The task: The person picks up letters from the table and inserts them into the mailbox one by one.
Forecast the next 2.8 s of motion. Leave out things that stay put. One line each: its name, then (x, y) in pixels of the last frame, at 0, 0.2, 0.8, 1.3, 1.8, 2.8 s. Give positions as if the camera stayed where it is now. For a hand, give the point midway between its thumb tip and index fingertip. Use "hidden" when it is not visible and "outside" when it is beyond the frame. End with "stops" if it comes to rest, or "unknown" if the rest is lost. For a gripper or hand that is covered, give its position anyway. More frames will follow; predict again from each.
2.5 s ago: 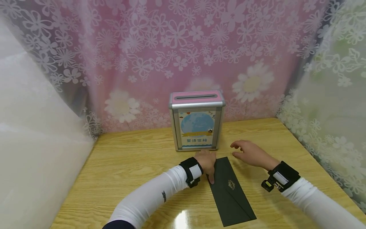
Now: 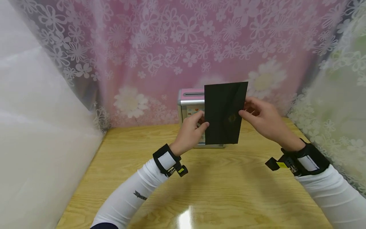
dark green envelope: (224, 114) (223, 108) (221, 72) (216, 63) (211, 68) (209, 91)
right hand: (242, 108) (240, 106) (238, 69) (233, 59) (226, 62) (224, 66)

